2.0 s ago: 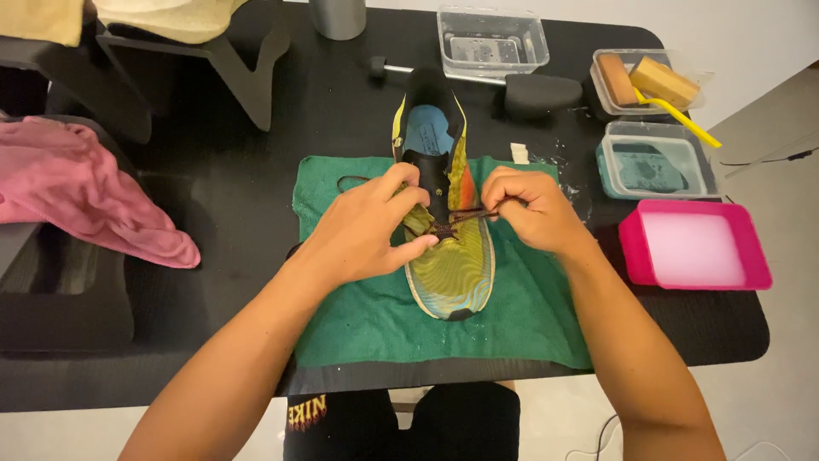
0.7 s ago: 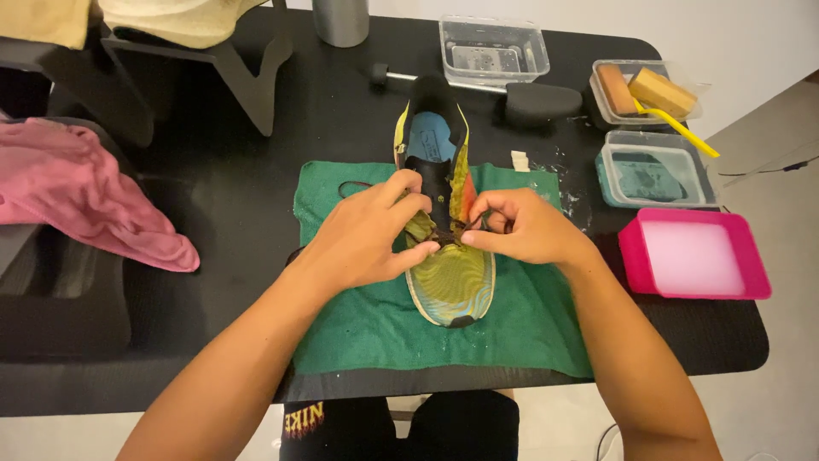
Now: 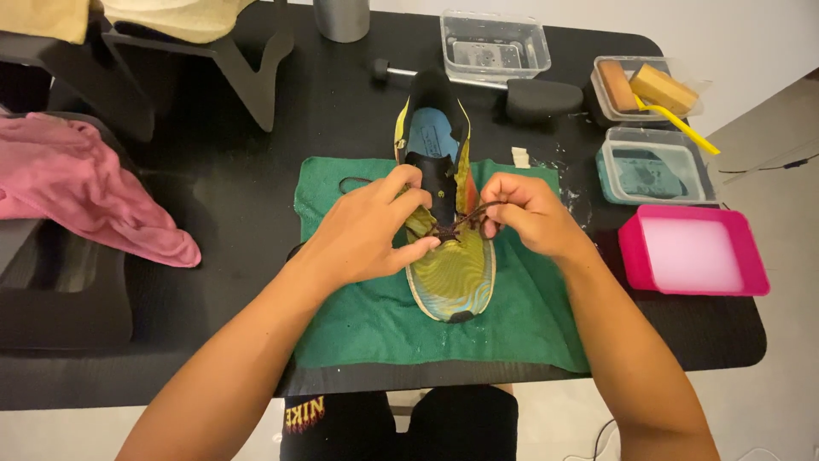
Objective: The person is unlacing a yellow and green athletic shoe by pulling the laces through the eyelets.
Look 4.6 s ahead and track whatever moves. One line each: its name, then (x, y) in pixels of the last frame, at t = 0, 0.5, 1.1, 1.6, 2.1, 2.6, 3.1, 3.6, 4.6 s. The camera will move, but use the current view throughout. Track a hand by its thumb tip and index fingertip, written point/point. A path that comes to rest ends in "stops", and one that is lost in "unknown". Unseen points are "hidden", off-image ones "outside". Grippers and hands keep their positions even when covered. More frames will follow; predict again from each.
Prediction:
left hand: (428, 240)/(425, 210) (429, 240)/(425, 210) (428, 240)/(425, 212) (429, 240)/(425, 210) (429, 240)/(425, 211) (426, 240)/(425, 211) (426, 240)/(425, 211) (430, 242)/(430, 213) (436, 246)/(435, 223)
right hand: (487, 211)/(485, 217) (503, 197)/(507, 199) (476, 207)/(475, 203) (478, 232)/(475, 225) (481, 228)/(484, 229) (520, 200)/(522, 192) (500, 190)/(488, 205) (480, 241)/(484, 229) (484, 233)/(492, 234)

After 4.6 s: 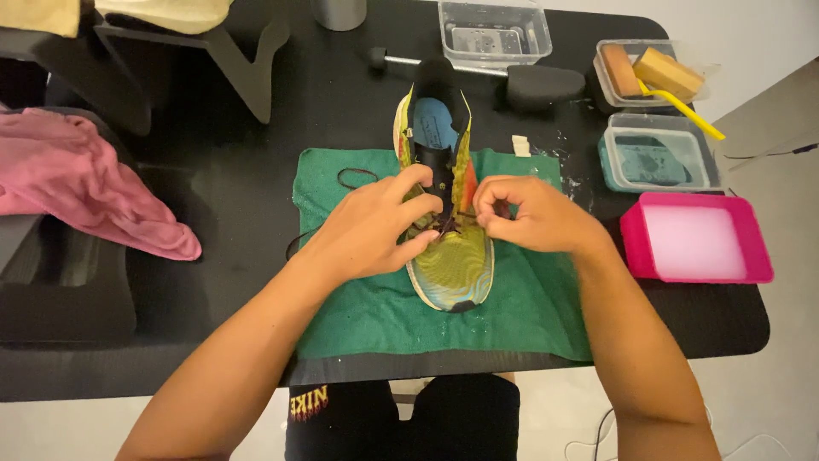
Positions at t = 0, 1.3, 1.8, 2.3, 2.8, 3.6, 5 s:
yellow and green athletic shoe: (444, 196) (445, 195) (438, 195) (428, 190) (402, 189) (401, 186) (423, 187)
dark shoelace: (453, 219) (454, 217) (447, 217) (436, 210) (399, 208) (395, 209) (414, 219)
left hand: (433, 235)/(433, 212) (440, 225)/(436, 212) (450, 208)/(441, 211) (427, 201)/(422, 211) (397, 187)/(392, 211) (400, 193)/(391, 215) (414, 201)/(414, 217)
right hand: (482, 222)/(490, 223) (479, 204)/(495, 221) (469, 201)/(483, 225) (448, 202)/(456, 230) (408, 187)/(418, 220) (421, 214)/(444, 212) (432, 218)/(455, 218)

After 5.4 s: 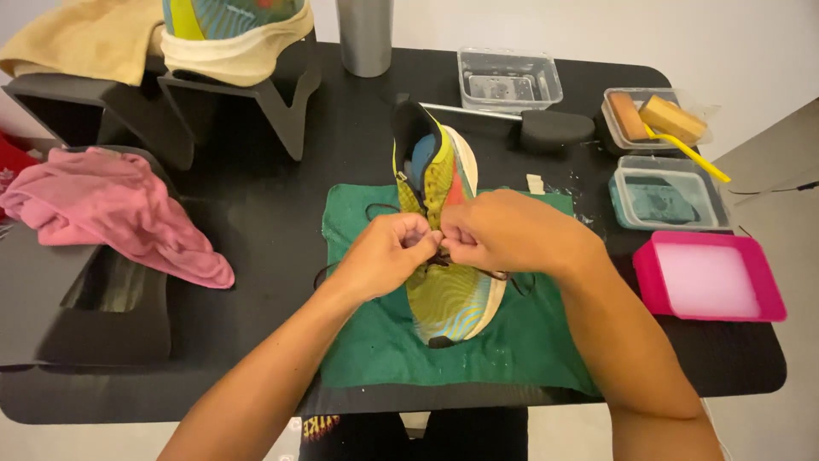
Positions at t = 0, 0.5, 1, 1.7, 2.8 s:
left hand: (432, 237)/(431, 252) (433, 240)/(434, 254) (442, 243)/(445, 250) (431, 236)/(439, 236) (434, 236)/(427, 247)

